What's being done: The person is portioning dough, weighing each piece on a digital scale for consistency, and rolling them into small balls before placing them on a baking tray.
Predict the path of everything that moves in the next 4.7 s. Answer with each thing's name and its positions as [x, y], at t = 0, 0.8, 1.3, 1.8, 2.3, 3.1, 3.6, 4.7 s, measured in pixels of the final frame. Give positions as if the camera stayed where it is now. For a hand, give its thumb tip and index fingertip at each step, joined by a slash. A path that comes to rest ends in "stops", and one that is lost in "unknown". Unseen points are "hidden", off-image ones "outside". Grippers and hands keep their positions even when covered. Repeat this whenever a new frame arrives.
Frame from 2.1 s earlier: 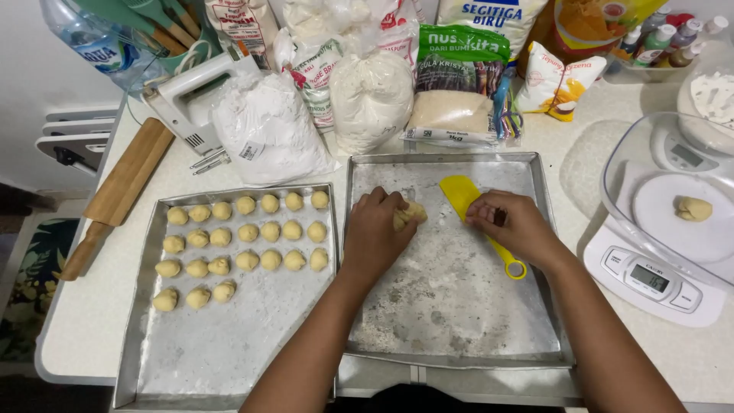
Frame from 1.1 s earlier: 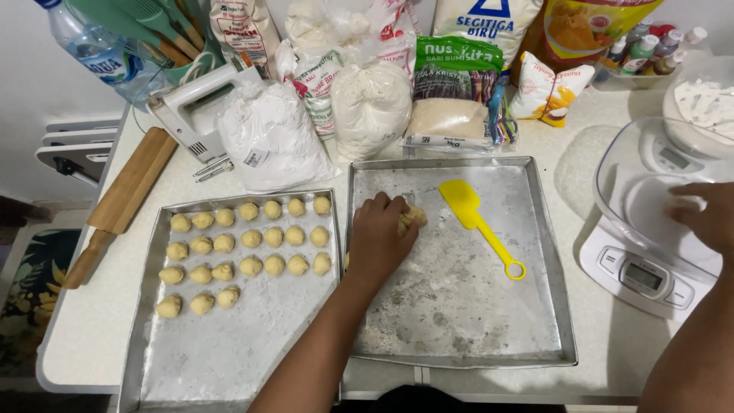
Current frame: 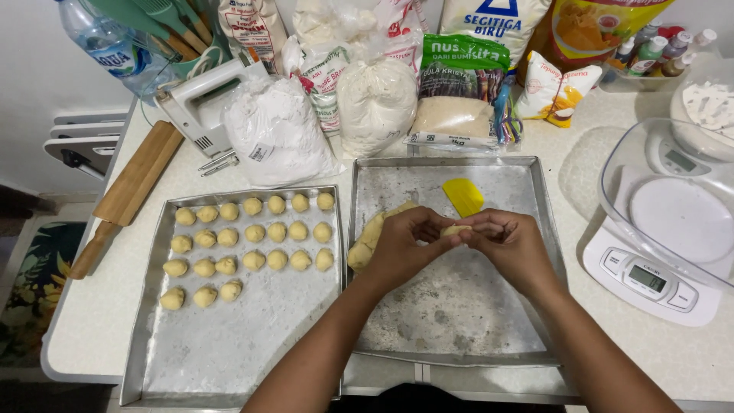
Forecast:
yellow spatula: [483, 225] [480, 229] [477, 249] [471, 256] [461, 250] [480, 255] stops
small round dough piece: [455, 232] [444, 240] [444, 242] [445, 242] [450, 237] [460, 225] [705, 197] [682, 221]
left hand: [460, 241]/[451, 224] [441, 246]/[443, 237] [441, 246]/[440, 240] [448, 248]/[442, 240] [444, 249]/[439, 242] [463, 237]/[452, 215] [408, 214]/[409, 197] [408, 216]/[408, 202]
right hand: [455, 235]/[455, 220] [481, 236]/[479, 209] [478, 250]/[474, 228] [463, 243]/[462, 232] [455, 241]/[450, 226] [463, 228]/[460, 211] [709, 200]/[716, 205] [513, 231]/[506, 227]

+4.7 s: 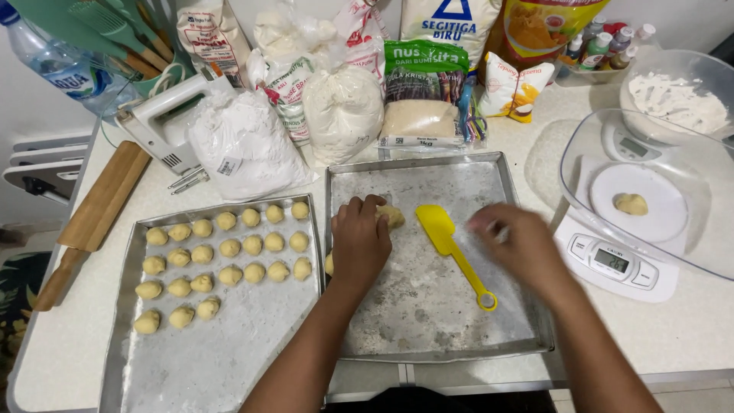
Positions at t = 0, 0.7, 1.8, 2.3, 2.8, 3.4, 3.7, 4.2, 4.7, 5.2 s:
small round dough piece: [630, 204] [630, 204] [630, 204] [630, 204] [630, 204] [630, 204] [630, 204] [603, 161] [468, 179] [469, 178]
left hand: [382, 219]/[382, 205] [377, 221]/[382, 205] [395, 221]/[380, 214] [385, 215]/[381, 214] [379, 213]/[380, 215] [377, 216]/[381, 211] [375, 214]/[382, 208] [370, 216]/[380, 205] [407, 230]/[376, 195] [397, 224]/[380, 208]
right hand: [482, 226]/[476, 223] [440, 254]/[452, 244] [439, 252]/[452, 246] [439, 253]/[452, 246] [439, 253]/[452, 247] [490, 213]/[490, 213] [634, 183]/[634, 172] [594, 164]/[594, 152] [462, 188]/[459, 177] [459, 185]/[460, 174]

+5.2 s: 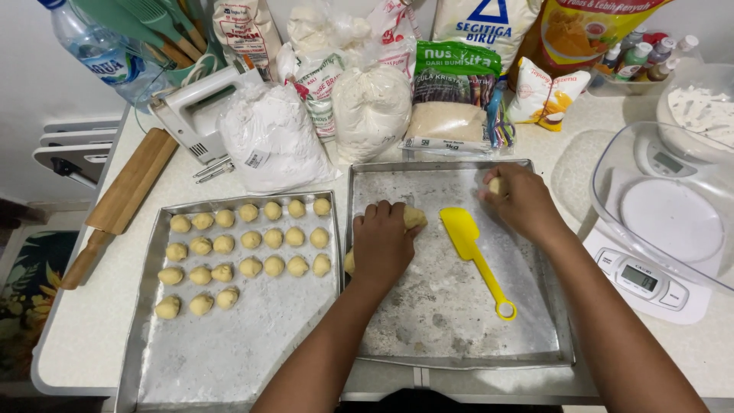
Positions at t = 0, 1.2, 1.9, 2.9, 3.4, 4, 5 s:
yellow spatula: [477, 258] [477, 258] [477, 258] [477, 258] [477, 258] [492, 237] [452, 218]
small round dough piece: [497, 186] [446, 243] [428, 274] [253, 298] stops
large dough lump: [408, 221] [408, 221] [408, 221] [408, 221] [408, 221] [399, 232] [385, 239]
left hand: [418, 227]/[401, 210] [434, 236]/[433, 235] [429, 265]/[419, 260] [253, 308]/[255, 291] [417, 268]/[373, 209] [410, 235]/[399, 221] [419, 228]/[416, 206]
right hand: [484, 192]/[485, 180] [446, 260]/[444, 219] [449, 267]/[432, 229] [463, 249]/[463, 210] [462, 264]/[464, 232] [489, 249]/[502, 208] [429, 222]/[430, 221]

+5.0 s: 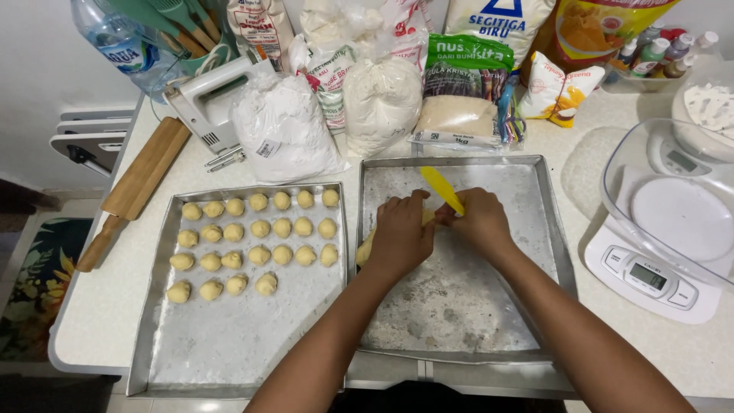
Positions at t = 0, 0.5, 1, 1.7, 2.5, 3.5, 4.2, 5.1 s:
yellow spatula: [463, 213] [483, 208] [464, 227] [446, 237] [439, 224] [496, 234] stops
small oblong dough piece: hidden hidden hidden hidden hidden [493, 191] [702, 210] [702, 210]
left hand: [430, 223]/[427, 200] [428, 219]/[429, 213] [427, 226]/[428, 219] [427, 226]/[427, 221] [423, 220]/[423, 215] [420, 214]/[422, 199] [436, 229]/[424, 199] [434, 208]/[420, 211]
right hand: [440, 217]/[441, 216] [473, 204]/[472, 186] [462, 213]/[461, 207] [442, 222]/[441, 227] [426, 196]/[427, 209] [490, 198]/[487, 176] [590, 188]/[590, 174] [481, 226]/[483, 211]

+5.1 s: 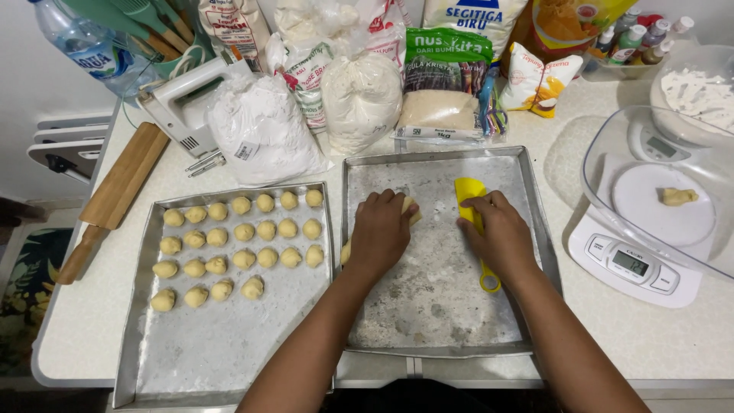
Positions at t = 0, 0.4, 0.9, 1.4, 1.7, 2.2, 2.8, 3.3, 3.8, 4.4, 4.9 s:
yellow spatula: [478, 228] [478, 228] [478, 228] [478, 228] [481, 228] [485, 225] [456, 232] [431, 227] [444, 232] [475, 232] [476, 229]
large dough lump: [382, 231] [385, 228] [388, 231] [387, 231] [387, 231] [373, 236] [367, 238] [364, 232] [374, 235] [371, 236] [365, 235]
left hand: [416, 205]/[403, 209] [420, 212]/[406, 203] [434, 225]/[413, 213] [422, 221]/[418, 220] [419, 224]/[422, 207] [424, 229]/[421, 219] [426, 228]/[422, 220] [422, 229]/[418, 223] [417, 223]/[413, 216] stops
right hand: [464, 221]/[465, 206] [463, 223]/[464, 206] [466, 221]/[472, 200] [465, 221]/[474, 198] [470, 220]/[486, 193] [473, 221]/[487, 184] [446, 217]/[442, 206] [428, 219]/[423, 214] [439, 212]/[437, 208] [438, 219]/[434, 208] [696, 166]/[690, 162]

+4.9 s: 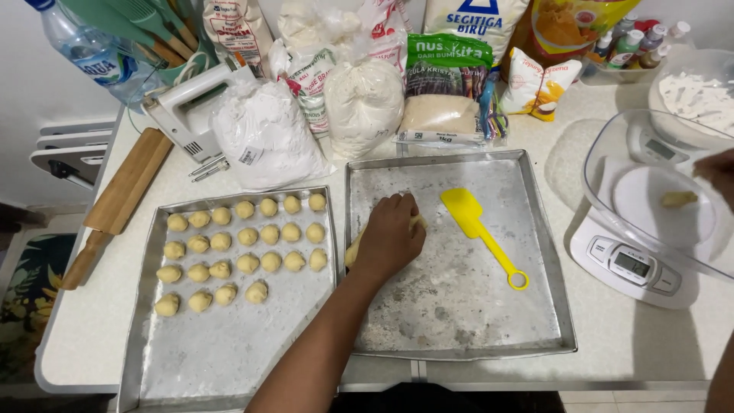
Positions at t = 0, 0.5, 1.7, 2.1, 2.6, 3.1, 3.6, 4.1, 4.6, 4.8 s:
small oblong dough piece: [678, 200] [670, 163] [428, 204] [422, 206] [393, 193] [400, 194] [565, 162] [682, 201] stops
large dough lump: [382, 240] [382, 240] [382, 240] [382, 240] [382, 240] [382, 240] [382, 240] [399, 234] [396, 227] [395, 225]
left hand: [418, 225]/[413, 220] [430, 220]/[420, 196] [417, 200]/[420, 202] [426, 206]/[432, 200] [400, 193]/[403, 181] [399, 195]/[398, 181] [412, 204]/[416, 193] [416, 228]/[408, 215] stops
right hand: [695, 167]/[689, 163] [658, 166]/[658, 152] [430, 213]/[428, 186] [431, 215]/[437, 204] [447, 195]/[454, 191] [427, 209]/[428, 189] [576, 165]/[582, 154] [544, 183]/[536, 173] [461, 212]/[458, 204] [460, 212]/[458, 205]

